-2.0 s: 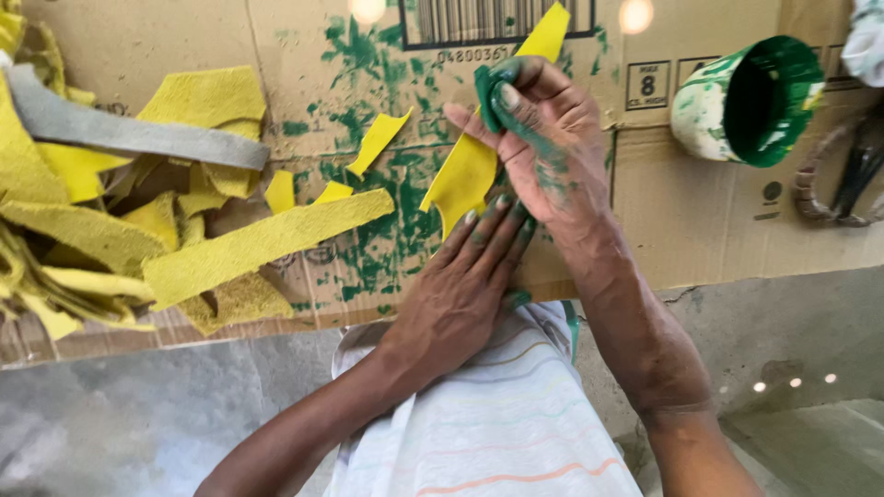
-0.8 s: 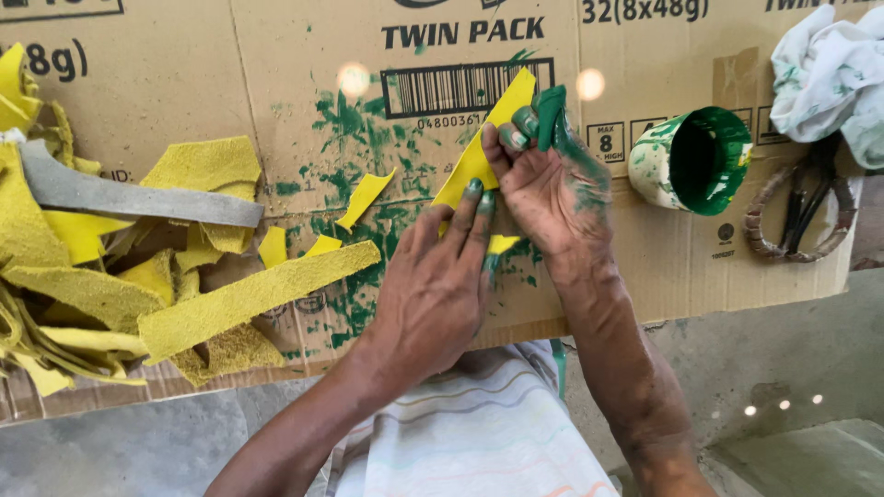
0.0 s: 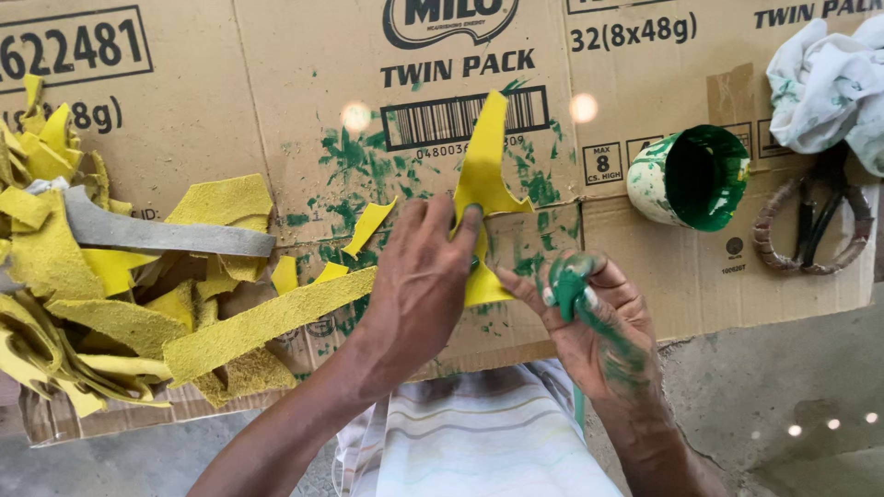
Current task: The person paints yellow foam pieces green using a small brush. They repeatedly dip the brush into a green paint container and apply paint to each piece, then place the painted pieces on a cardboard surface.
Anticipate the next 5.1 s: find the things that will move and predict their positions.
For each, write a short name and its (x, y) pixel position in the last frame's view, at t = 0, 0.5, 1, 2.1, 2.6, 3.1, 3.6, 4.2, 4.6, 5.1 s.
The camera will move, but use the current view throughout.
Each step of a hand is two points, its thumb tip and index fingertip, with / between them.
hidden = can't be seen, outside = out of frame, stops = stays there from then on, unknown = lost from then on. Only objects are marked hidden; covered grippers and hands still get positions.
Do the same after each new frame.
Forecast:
yellow foam cutout with pointed tips: (482, 186) (492, 183) (494, 249) (486, 194) (493, 202) (483, 217) (471, 215) (473, 221) (472, 197) (474, 190)
small green paint dabber: (568, 283) (562, 259) (553, 264) (539, 198) (550, 189) (536, 195) (524, 196) (521, 192) (522, 165) (525, 165)
left hand: (444, 258)/(466, 203) (495, 273)/(482, 201) (534, 175)/(510, 89) unknown
right hand: (585, 297)/(575, 277) (576, 266)/(573, 249) (565, 270)/(559, 254) (554, 202)/(552, 185) (568, 200)/(566, 180) (560, 202)/(555, 182) (542, 196)/(535, 183) (536, 196)/(534, 180) (536, 167)/(534, 154) (541, 166)/(542, 154)

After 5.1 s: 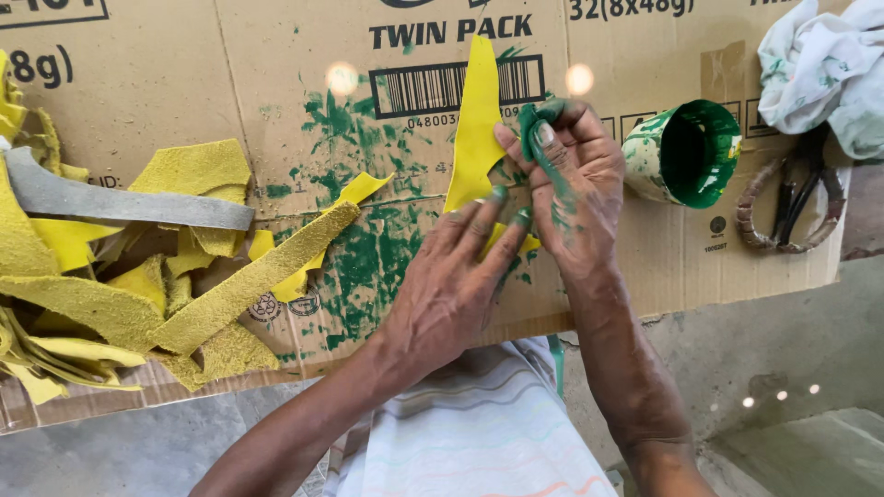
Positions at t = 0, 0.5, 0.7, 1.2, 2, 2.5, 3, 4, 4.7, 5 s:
yellow foam cutout with pointed tips: (474, 159) (469, 164) (473, 149) (488, 131) (466, 141) (461, 143) (463, 147) (460, 159) (452, 185) (451, 190)
small green paint dabber: (529, 131) (582, 165) (717, 125) (620, 131) (487, 139) (472, 84) (469, 53) (491, 154) (461, 186) (460, 162)
left hand: (497, 276)/(512, 216) (474, 258)/(496, 204) (468, 250)/(493, 174) (488, 261)/(489, 159) (477, 247)/(474, 181) (462, 248)/(464, 181) (467, 249)/(462, 183) (460, 254)/(459, 186) (451, 280)/(444, 223) (448, 274)/(447, 219)
right hand: (546, 132)/(547, 119) (593, 160)/(609, 147) (728, 154)/(740, 130) (679, 149)/(679, 147) (502, 149)/(496, 131) (476, 99)/(476, 89) (473, 58)/(474, 46) (507, 151)/(507, 138) (463, 178)/(458, 170) (466, 152)/(457, 141)

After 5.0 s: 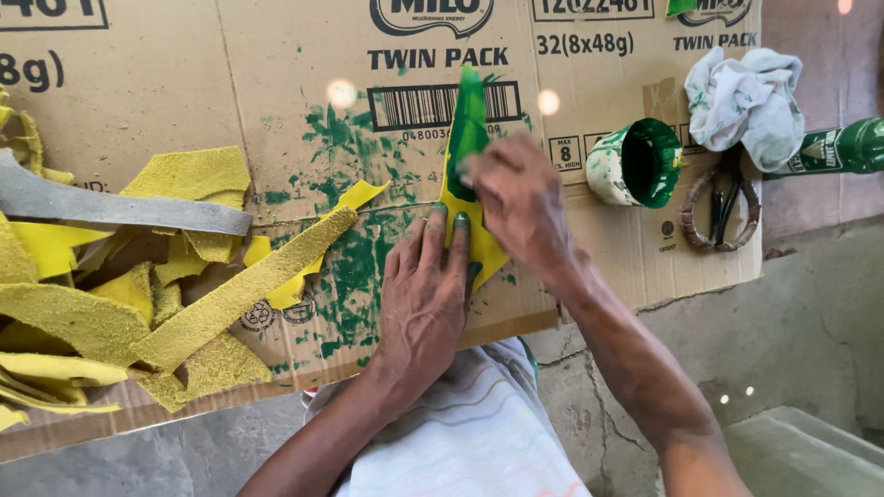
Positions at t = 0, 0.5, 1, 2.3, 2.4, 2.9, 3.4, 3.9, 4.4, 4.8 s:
yellow foam cutout with pointed tips: (461, 193) (470, 202) (474, 203) (471, 166) (468, 160) (473, 166) (478, 165) (471, 156) (473, 161) (463, 151)
small green paint dabber: (466, 171) (469, 127) (466, 128) (471, 192) (464, 183) (468, 95) (474, 78) (489, 160) (510, 21) (463, 171)
left hand: (458, 269)/(458, 219) (465, 250)/(443, 150) (455, 251)/(448, 232) (450, 271)/(466, 219) (449, 266)/(466, 217) (451, 251)/(482, 199) (464, 237)/(488, 178) (465, 237)/(483, 179) (463, 235)/(485, 180) (457, 241)/(478, 192)
right hand: (470, 163)/(465, 153) (471, 126)/(470, 113) (472, 133)/(473, 116) (481, 202)/(470, 178) (473, 190)/(466, 171) (474, 97)/(477, 88) (484, 77)/(486, 69) (496, 162)/(492, 150) (513, 36)/(510, 25) (479, 175)/(470, 158)

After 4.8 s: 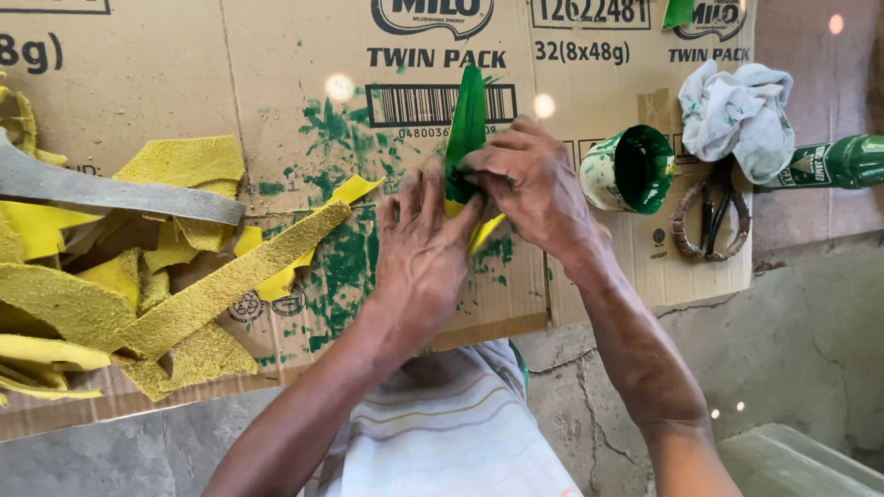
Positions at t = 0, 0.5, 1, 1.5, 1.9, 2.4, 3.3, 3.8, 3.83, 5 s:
yellow foam cutout with pointed tips: (463, 155) (464, 170) (463, 190) (467, 192) (473, 190) (462, 184) (469, 176) (467, 169) stops
small green paint dabber: (463, 174) (463, 88) (501, 22) (516, 208) (500, 201) (478, 169) (488, 159) (493, 138) (491, 132) (487, 204)
left hand: (454, 243)/(476, 195) (454, 266)/(475, 211) (456, 265)/(475, 210) (454, 266)/(479, 206) (455, 260)/(482, 206) (458, 249)/(434, 157) (448, 208)/(491, 80) (446, 211)/(476, 84) (446, 211)/(475, 82) (440, 228)/(461, 85)
right hand: (479, 179)/(470, 161) (473, 91)/(472, 83) (510, 36)/(506, 23) (521, 218)/(523, 203) (502, 211)/(507, 195) (487, 172)/(484, 154) (497, 169)/(495, 151) (499, 143)/(500, 129) (498, 134)/(498, 123) (489, 212)/(484, 206)

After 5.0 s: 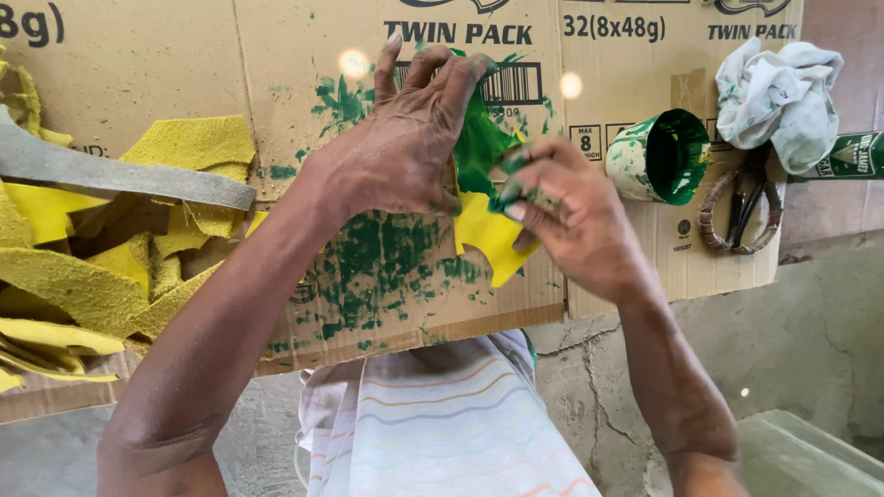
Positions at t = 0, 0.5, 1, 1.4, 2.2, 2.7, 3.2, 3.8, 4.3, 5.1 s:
yellow foam cutout with pointed tips: (477, 166) (478, 164) (478, 157) (475, 160) (484, 171) (486, 171) (478, 187) (481, 178) (474, 198) (479, 184)
small green paint dabber: (503, 200) (486, 211) (464, 200) (460, 201) (508, 236) (505, 216) (479, 152) (490, 243) (469, 169) (498, 187)
left hand: (452, 221)/(479, 69) (448, 209)/(485, 68) (433, 175)/(482, 73) (433, 175)/(478, 71) (445, 213)/(482, 75) (448, 210)/(488, 83) (453, 212)/(486, 76) (456, 223)/(480, 76) (454, 221)/(485, 79) (452, 218)/(484, 91)
right hand: (505, 209)/(499, 202) (491, 215)/(488, 202) (472, 206)/(469, 202) (473, 213)/(469, 207) (515, 239)/(507, 226) (512, 221)/(518, 210) (498, 161)/(476, 148) (514, 252)/(493, 237) (479, 179)/(472, 169) (513, 196)/(507, 186)

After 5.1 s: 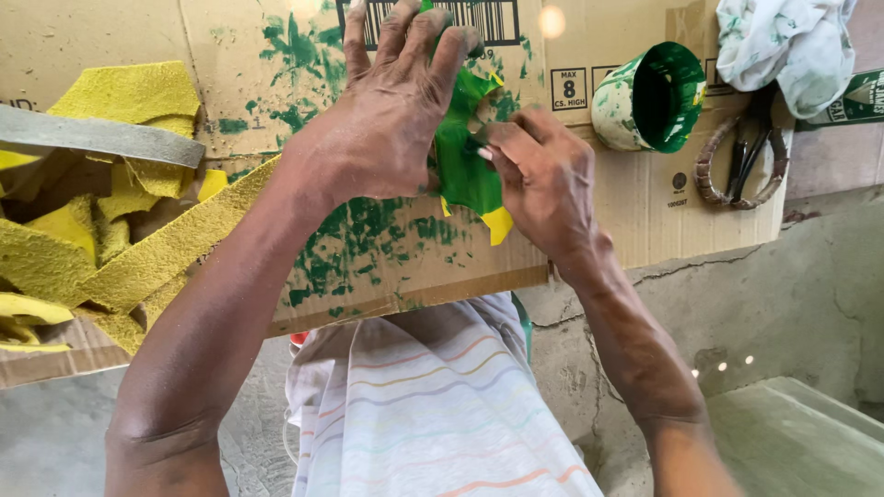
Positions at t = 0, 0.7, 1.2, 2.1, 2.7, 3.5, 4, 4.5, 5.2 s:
yellow foam cutout with pointed tips: (457, 141) (473, 140) (475, 139) (471, 144) (470, 146) (459, 138) (456, 135) (504, 138) (484, 123)
small green paint dabber: (478, 144) (498, 218) (520, 195) (543, 175) (497, 211) (542, 199) (551, 111) (561, 230) (555, 220)
left hand: (430, 180)/(458, 32) (437, 184)/(473, 47) (444, 197)/(471, 55) (439, 193)/(469, 57) (436, 192)/(467, 57) (427, 196)/(457, 49) (408, 126)/(480, 64) (444, 165)/(500, 77) (485, 214)/(474, 138)
right hand: (495, 154)/(487, 142) (506, 220)/(504, 207) (517, 204)/(525, 194) (541, 179)/(553, 174) (500, 216)/(499, 205) (550, 206)/(552, 197) (562, 118)/(572, 108) (565, 239)/(582, 220) (562, 231)/(576, 213)

